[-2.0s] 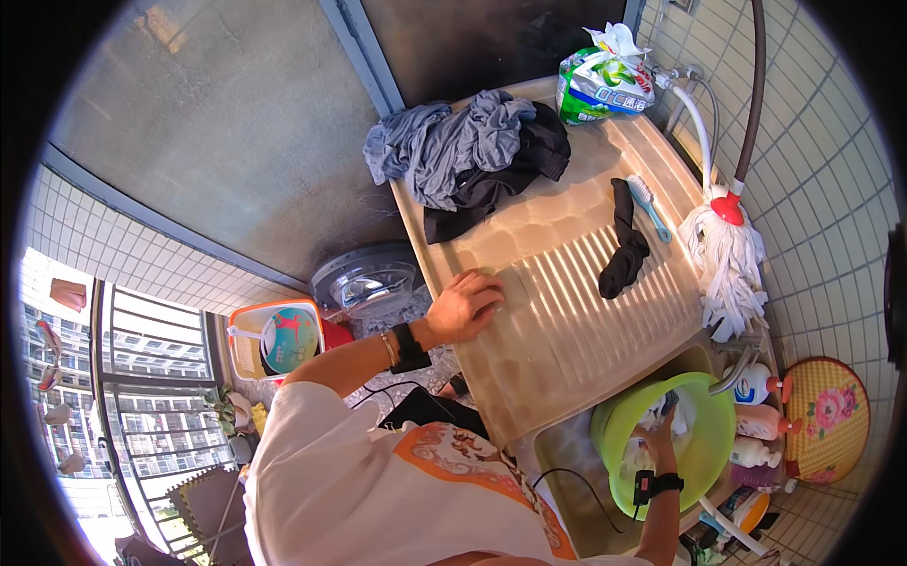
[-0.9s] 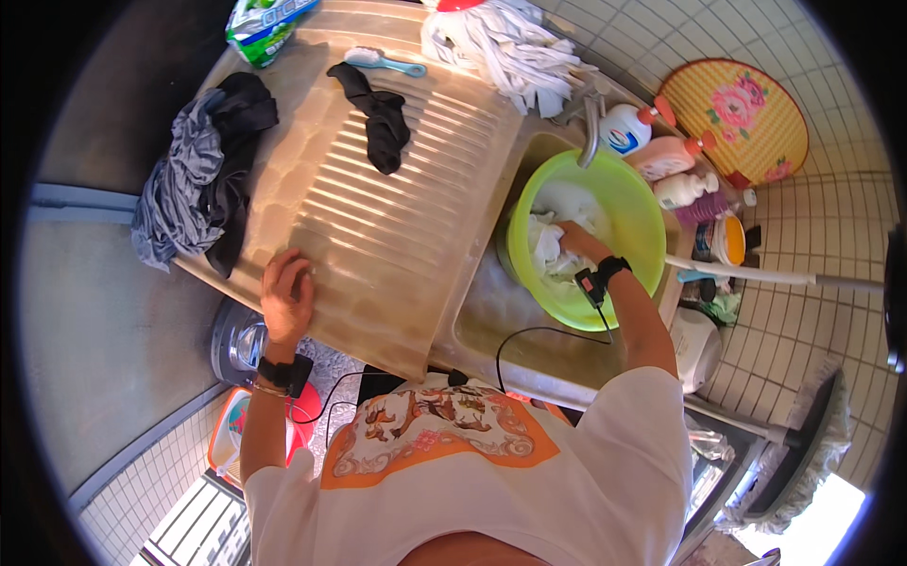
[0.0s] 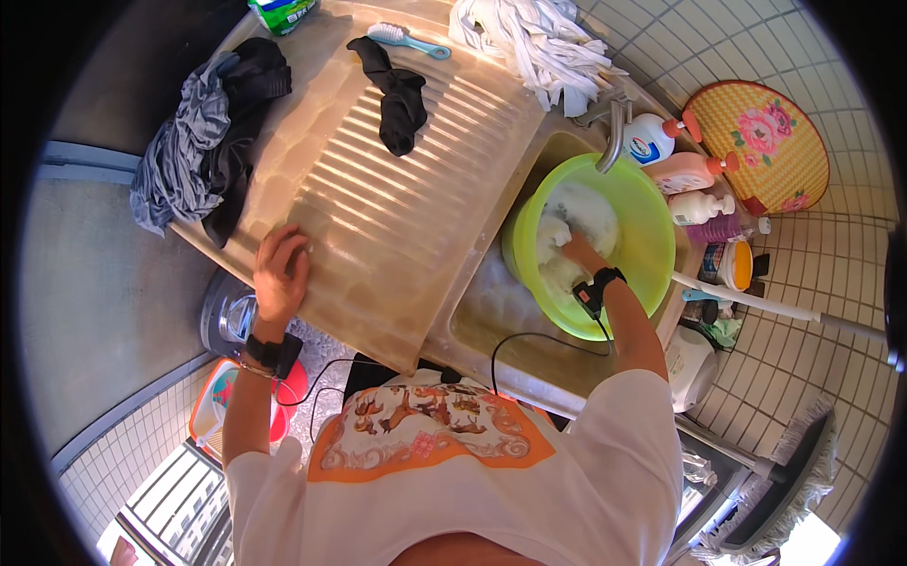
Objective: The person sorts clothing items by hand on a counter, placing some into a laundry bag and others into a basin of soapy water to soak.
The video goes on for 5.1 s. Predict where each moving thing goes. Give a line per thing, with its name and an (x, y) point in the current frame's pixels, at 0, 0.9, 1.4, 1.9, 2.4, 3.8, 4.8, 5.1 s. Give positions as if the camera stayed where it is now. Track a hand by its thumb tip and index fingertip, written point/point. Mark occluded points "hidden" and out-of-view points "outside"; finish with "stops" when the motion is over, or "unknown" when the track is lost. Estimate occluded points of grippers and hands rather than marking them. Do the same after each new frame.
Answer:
white garment with checkered patch: (557, 249) (563, 264) (568, 249) (564, 257) (581, 261) (575, 340) (567, 263) (566, 266)
large black garment: (247, 120) (247, 120) (247, 120) (247, 120) (212, 118) (249, 131) stops
blue-gray garment: (181, 149) (181, 149) (181, 149) (164, 185) (177, 174) (164, 209) stops
left hand: (300, 256)/(302, 242) (285, 275)/(283, 262) (281, 285)/(275, 268) (210, 197)/(166, 143) (138, 145)/(132, 127) (529, 477)/(578, 416) (455, 289)/(471, 275) (492, 267)/(503, 257)
right hand: (552, 246)/(564, 223) (556, 251)/(549, 230) (591, 252)/(606, 244) (574, 265)/(586, 246) (586, 281)/(594, 268) (656, 234)/(661, 220) (583, 289)/(597, 242) (591, 286)/(591, 247)

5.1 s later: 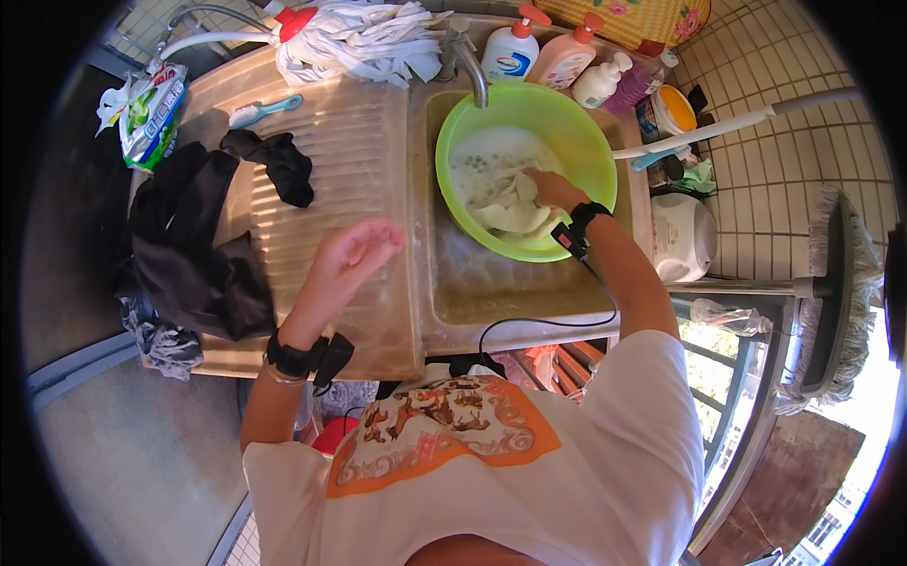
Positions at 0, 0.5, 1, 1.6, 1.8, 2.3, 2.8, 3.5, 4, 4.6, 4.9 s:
white garment with checkered patch: (513, 207) (489, 188) (516, 197) (609, 110) (636, 82) (538, 145) (534, 122) (534, 144) (524, 156) (533, 171) (527, 182)
left hand: (389, 249)/(399, 235) (392, 238)/(400, 224) (478, 254)/(482, 217) (569, 209)/(531, 104) (571, 192)/(540, 114) (502, 111)/(505, 97) (528, 106)/(538, 96) (517, 143)/(517, 142) (523, 153)/(532, 149) (546, 186)/(545, 160) (539, 194)/(538, 168)
right hand: (543, 213)/(527, 177) (502, 228)/(478, 199) (516, 179)/(521, 182) (656, 102)/(679, 59) (771, 67)/(735, 31) (639, 159)/(637, 160) (516, 173)/(538, 140) (572, 139)/(574, 120) (554, 151)/(536, 137) (565, 158)/(530, 158) (555, 157)/(522, 162)

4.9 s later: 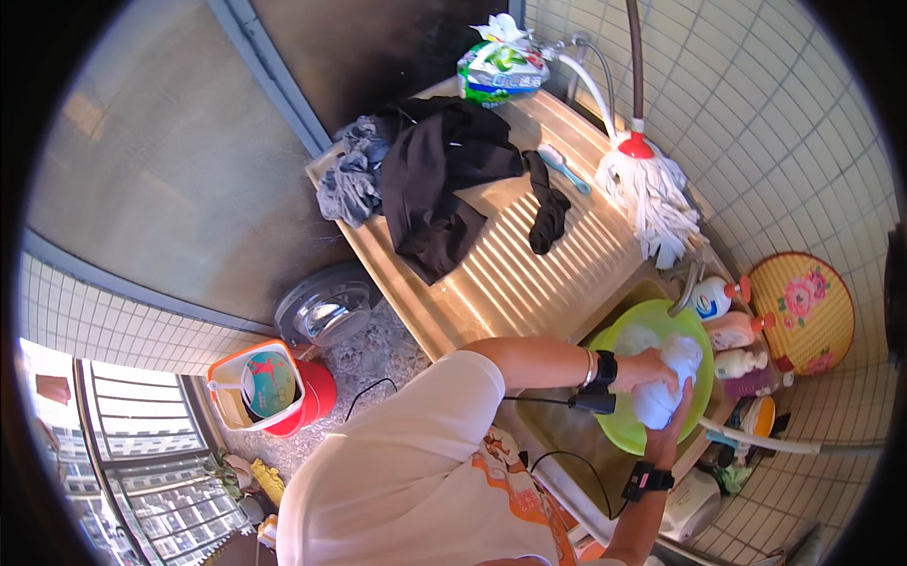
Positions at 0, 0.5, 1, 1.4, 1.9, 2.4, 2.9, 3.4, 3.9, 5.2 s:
white garment with checkered patch: (666, 382) (665, 387) (659, 386) (657, 376) (658, 388) (617, 322) (489, 254) (482, 244) stops
white garment with brownish print: hidden hidden hidden hidden hidden hidden hidden hidden (625, 374) (672, 387)
left hand: (676, 391)/(683, 379) (679, 392)/(680, 386) (670, 395)/(679, 371) (667, 380)/(667, 372) (673, 396)/(673, 387) (621, 316)/(631, 321) (502, 244)/(510, 243) (489, 222)/(476, 217) (459, 211)/(456, 199) (640, 398)/(663, 353)
right hand: (691, 383)/(671, 370) (689, 385)/(673, 372) (689, 384)/(669, 370) (687, 376)/(669, 362) (688, 386)/(669, 374) (686, 378)/(673, 371) (654, 382)/(659, 377) (632, 376)/(655, 366) (641, 389)/(639, 382) (701, 366)/(693, 366)

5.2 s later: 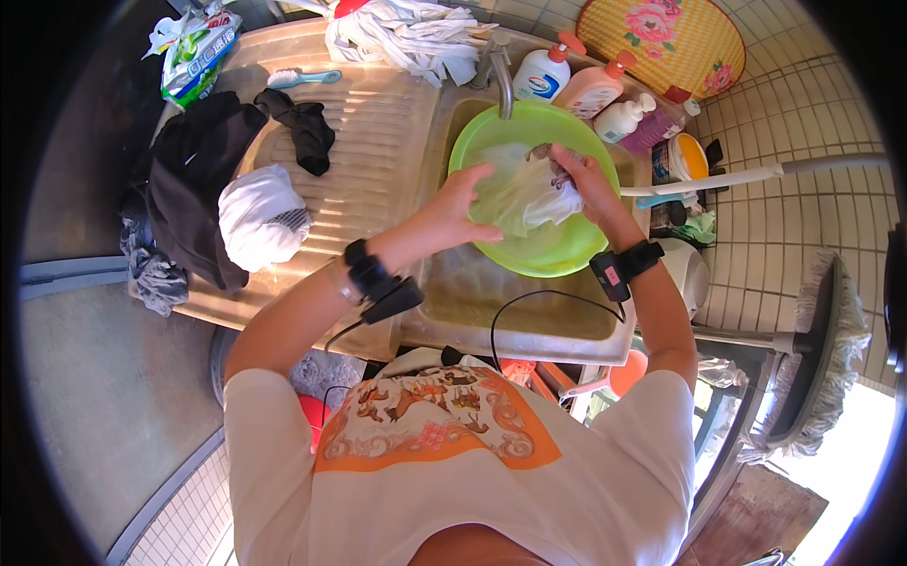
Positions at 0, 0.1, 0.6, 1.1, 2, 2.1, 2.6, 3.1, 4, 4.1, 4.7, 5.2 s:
white garment with checkered patch: (264, 218) (264, 218) (264, 218) (264, 218) (264, 218) (264, 218) (264, 218) (264, 218) (264, 218) (264, 218) (256, 230) (249, 240)
white garment with brownish print: (539, 194) (542, 188) (569, 166) (543, 180) (552, 194) (540, 201) (538, 201) (534, 201) (511, 204) (478, 210) (333, 229) (315, 238)
left hand: (497, 238)/(491, 170) (514, 236)/(505, 163) (551, 226)/(552, 190) (520, 157)/(529, 142) (541, 201)/(538, 158) (547, 211)/(538, 168) (547, 203)/(542, 180) (547, 213)/(534, 172) (480, 218)/(461, 166) (400, 224)/(393, 173) (243, 293)/(247, 251) (132, 244)/(131, 233)
right hand: (555, 150)/(548, 155) (567, 143)/(557, 151) (630, 119)/(604, 122) (606, 186)/(597, 184) (572, 180)/(558, 168) (559, 182)/(551, 168) (553, 179)/(541, 167) (553, 175)/(528, 173) (523, 190)/(492, 185) (492, 206)/(455, 201) (324, 231)/(301, 227) (294, 240)/(320, 250)

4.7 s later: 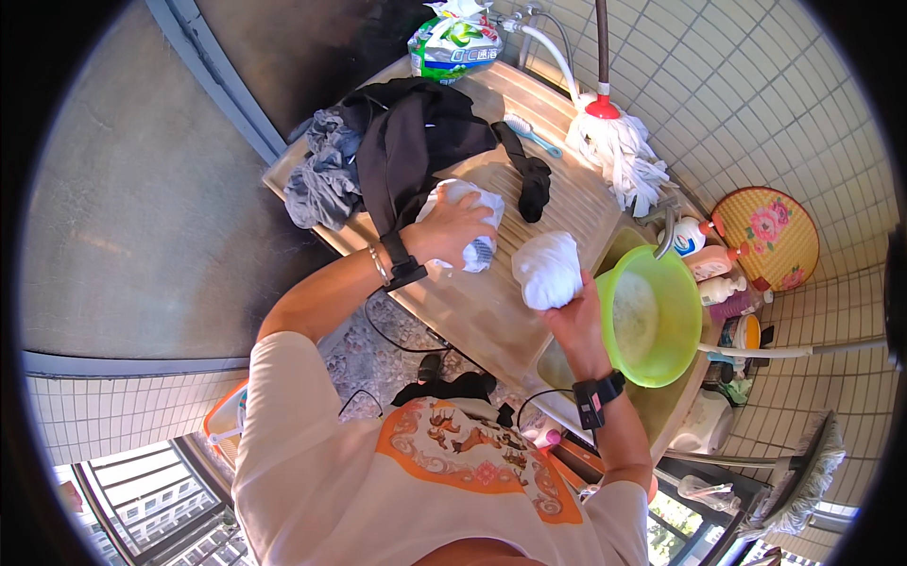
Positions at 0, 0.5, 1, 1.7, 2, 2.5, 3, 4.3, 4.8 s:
white garment with brownish print: (547, 270) (514, 257) stops
black sock: (523, 161) (523, 161) (523, 161) (558, 191) (566, 195) (567, 208) (571, 206) (577, 270) (571, 275)
black sock: (534, 194) (534, 194) (534, 194) (558, 209) (558, 214) (562, 226) (571, 216) (598, 279) (589, 281)
left hand: (459, 268)/(489, 240) (397, 143)/(401, 134) (402, 147)/(407, 139) (476, 117)/(492, 113) unknown
right hand: (584, 272)/(559, 257) (546, 262)/(544, 280) (540, 196)/(532, 153) (557, 211)/(561, 206) (560, 216)/(564, 213) (560, 229)/(565, 219) (570, 217)/(572, 209) (597, 277)/(590, 270) (588, 280)/(581, 271)

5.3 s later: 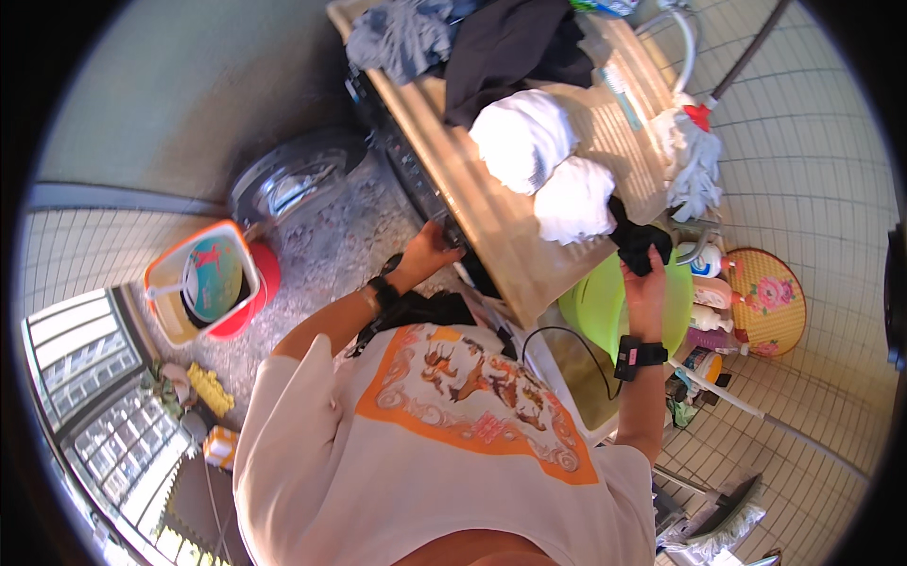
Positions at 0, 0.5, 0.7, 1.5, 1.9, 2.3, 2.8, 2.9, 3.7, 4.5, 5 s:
black sock: (633, 236) (652, 244) (650, 252) (385, 273) (445, 249) (426, 235) (430, 239) (430, 237) (424, 226) (421, 219) (445, 233)
black sock: (646, 250) (664, 257) (674, 274) (602, 275) (596, 273) (594, 271) (591, 265) (591, 264) (587, 262) (585, 267) (602, 282)
left hand: (461, 258)/(443, 237) (540, 225)/(549, 211) (630, 253)/(654, 222) (402, 269)/(394, 246) (442, 251)/(440, 238) (449, 257)/(442, 242) (451, 252)/(440, 238) (452, 250)/(441, 237) (456, 257)/(440, 235) (459, 259)/(441, 233) (424, 226)/(423, 223)
right hand: (652, 251)/(647, 242) (671, 255)/(664, 237) (686, 266)/(667, 242) (604, 267)/(593, 256) (599, 267)/(589, 255) (597, 267)/(589, 254) (597, 259)/(588, 247) (598, 257)/(589, 245) (592, 257)/(584, 245) (591, 263)/(584, 251) (604, 263)/(598, 260)

